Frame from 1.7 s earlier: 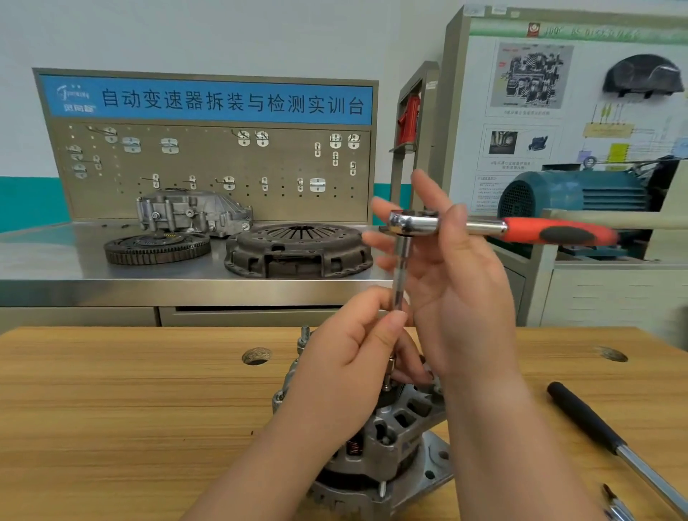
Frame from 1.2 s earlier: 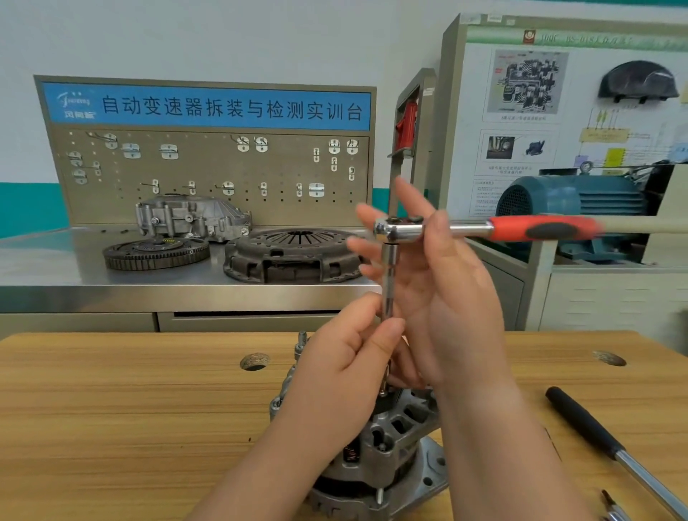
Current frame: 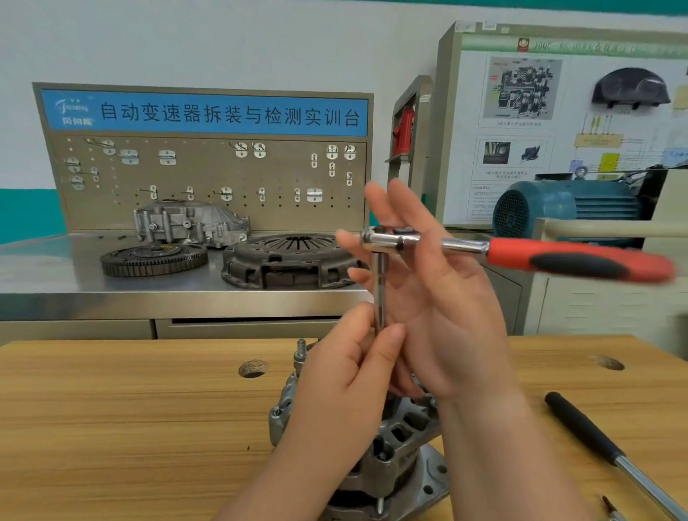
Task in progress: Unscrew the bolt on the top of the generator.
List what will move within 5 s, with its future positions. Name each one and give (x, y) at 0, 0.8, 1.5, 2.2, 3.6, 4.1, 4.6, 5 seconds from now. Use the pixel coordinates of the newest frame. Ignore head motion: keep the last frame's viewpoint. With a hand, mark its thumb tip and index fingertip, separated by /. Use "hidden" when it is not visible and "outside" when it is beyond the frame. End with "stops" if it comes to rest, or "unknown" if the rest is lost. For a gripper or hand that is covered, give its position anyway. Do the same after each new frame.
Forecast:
red-handled ratchet wrench with extension and socket: (479, 249) (469, 258) (463, 232) (478, 247) (471, 232) (464, 229) (476, 240) (454, 229)
left hand: (405, 327)/(409, 347) (401, 321)/(407, 340) (403, 317)/(411, 349) (403, 321)/(414, 338) (400, 320)/(408, 331) (398, 321)/(401, 345) (402, 322)/(401, 340) (407, 326)/(411, 341)
right hand: (418, 227)/(378, 188) (390, 235)/(383, 192) (429, 218)/(368, 204) (399, 222)/(384, 183) (420, 221)/(378, 200) (420, 216)/(376, 206) (412, 227)/(376, 196) (434, 223)/(366, 217)

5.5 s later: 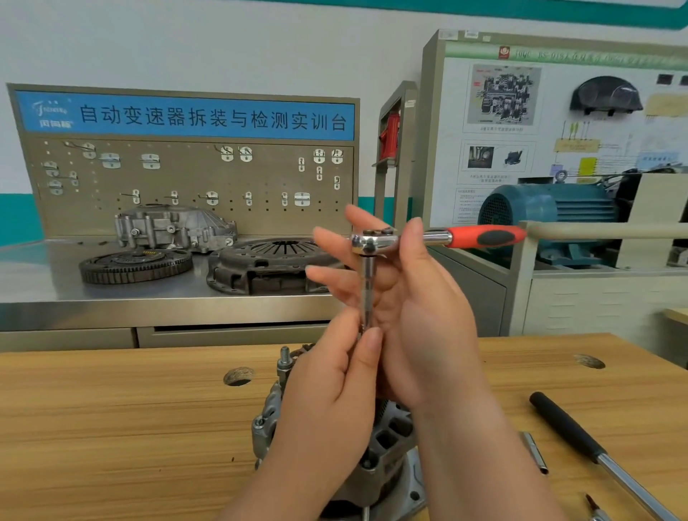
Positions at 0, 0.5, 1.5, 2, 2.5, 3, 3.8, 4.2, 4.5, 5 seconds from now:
red-handled ratchet wrench with extension and socket: (443, 237) (425, 231) (446, 231) (443, 235) (435, 229) (441, 231) (434, 234) (452, 240) (451, 251) (452, 252)
right hand: (404, 225)/(339, 213) (396, 224)/(339, 216) (396, 220)/(354, 201) (386, 226)/(341, 212) (395, 223)/(348, 212) (384, 221)/(349, 212) (407, 223)/(337, 221) (399, 218)/(354, 199) (368, 229)/(355, 201) (375, 229)/(360, 200)

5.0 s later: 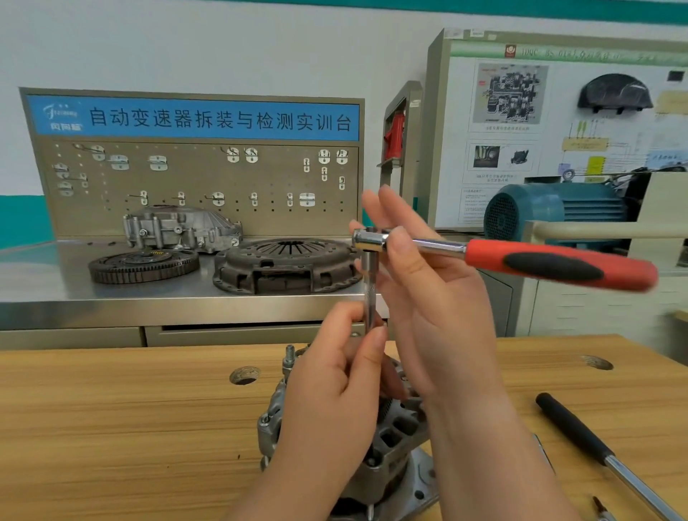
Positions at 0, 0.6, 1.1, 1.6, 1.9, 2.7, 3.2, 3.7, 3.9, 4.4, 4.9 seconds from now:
red-handled ratchet wrench with extension and socket: (456, 251) (453, 239) (458, 239) (449, 236) (457, 255) (434, 236) (438, 237) (431, 236) (439, 257) (452, 249) (441, 249)
left hand: (382, 330)/(401, 326) (392, 334)/(396, 323) (389, 331)/(398, 325) (387, 333)/(399, 335) (391, 332)/(400, 344) (386, 332)/(410, 322) (388, 327)/(407, 319) (389, 332)/(413, 320) (392, 333)/(401, 334) stops
right hand: (379, 229)/(364, 200) (387, 226)/(357, 203) (391, 218)/(364, 200) (397, 219)/(358, 207) (374, 232)/(364, 197) (412, 228)/(343, 226) (410, 227)/(345, 219) (408, 224)/(350, 216) (367, 238)/(355, 195) (379, 224)/(368, 193) (372, 230)/(361, 197)

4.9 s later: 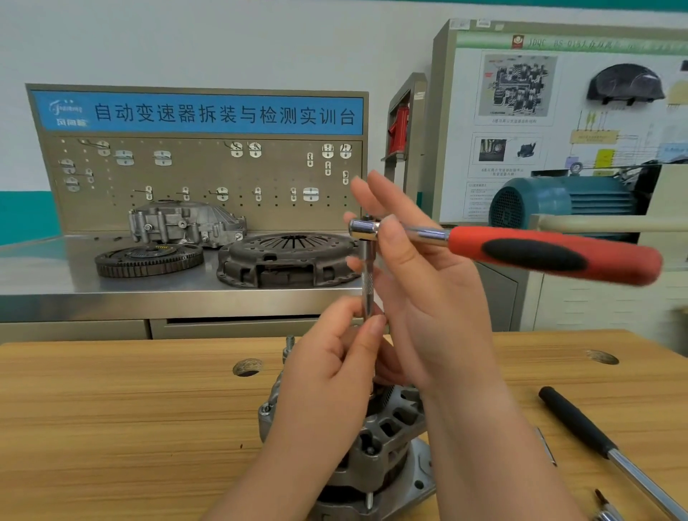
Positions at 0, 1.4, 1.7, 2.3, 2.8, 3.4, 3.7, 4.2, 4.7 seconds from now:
red-handled ratchet wrench with extension and socket: (441, 237) (449, 239) (430, 221) (460, 227) (455, 224) (442, 239) (436, 222) (429, 220) (424, 217)
left hand: (380, 317)/(401, 321) (381, 317)/(400, 332) (384, 322)/(410, 317) (383, 320)/(402, 328) (384, 320)/(404, 323) (384, 316)/(388, 335) (389, 319)/(404, 322) stops
right hand: (371, 218)/(360, 184) (371, 216)/(363, 186) (401, 211)/(346, 213) (385, 205)/(360, 191) (381, 214)/(350, 192) (364, 222)/(358, 181) (394, 208)/(358, 193) (397, 208)/(350, 202) (400, 208)/(347, 202)

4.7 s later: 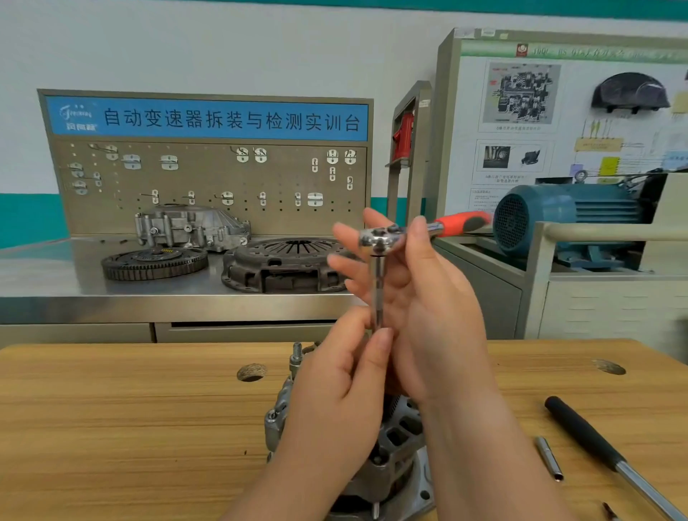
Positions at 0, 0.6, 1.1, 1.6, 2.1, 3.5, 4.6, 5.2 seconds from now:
red-handled ratchet wrench with extension and socket: (433, 228) (464, 244) (457, 248) (447, 251) (449, 250) (455, 246) (456, 239) (442, 233)
left hand: (396, 327)/(410, 330) (391, 329)/(408, 335) (391, 326)/(407, 337) (385, 331)/(405, 339) (390, 327)/(403, 340) (388, 327)/(394, 344) (385, 323)/(390, 343) (395, 326)/(410, 332)
right hand: (410, 219)/(357, 211) (383, 225)/(366, 198) (382, 232)/(371, 196) (373, 237)/(365, 195) (378, 236)/(366, 198) (380, 228)/(366, 198) (388, 221)/(363, 198) (412, 220)/(356, 215)

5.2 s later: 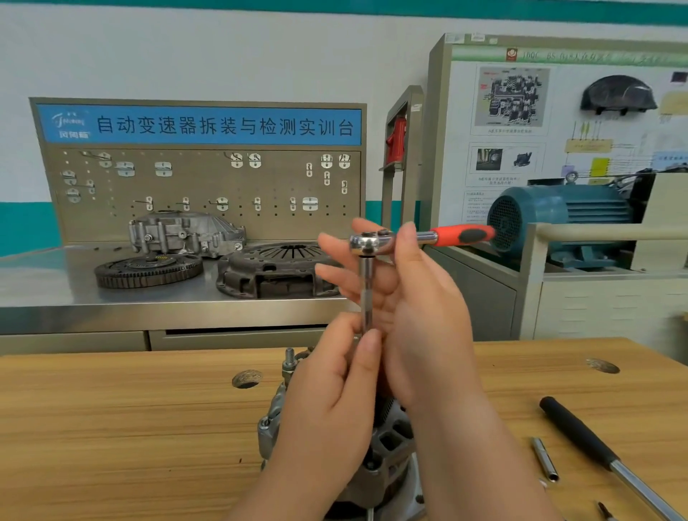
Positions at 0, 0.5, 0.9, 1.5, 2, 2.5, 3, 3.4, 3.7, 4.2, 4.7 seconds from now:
red-handled ratchet wrench with extension and socket: (429, 237) (419, 233) (430, 237) (432, 236) (444, 243) (441, 241) (437, 239) (441, 241) (416, 269) (426, 262) (419, 261)
left hand: (385, 331)/(400, 336) (381, 332)/(394, 347) (381, 332)/(395, 338) (388, 338)/(399, 341) (383, 335)/(407, 344) (390, 337)/(401, 346) (388, 334)/(406, 336) (391, 336)/(403, 335) (381, 338)/(392, 344) (380, 336)/(381, 352) (385, 331)/(395, 338)
right hand: (399, 225)/(345, 221) (394, 225)/(346, 218) (395, 229)/(354, 213) (381, 237)/(341, 223) (398, 228)/(365, 204) (410, 221)/(355, 208) (395, 220)/(347, 211) (408, 223)/(348, 222) (354, 253)/(345, 194) (357, 245)/(347, 204) (353, 245)/(351, 194)

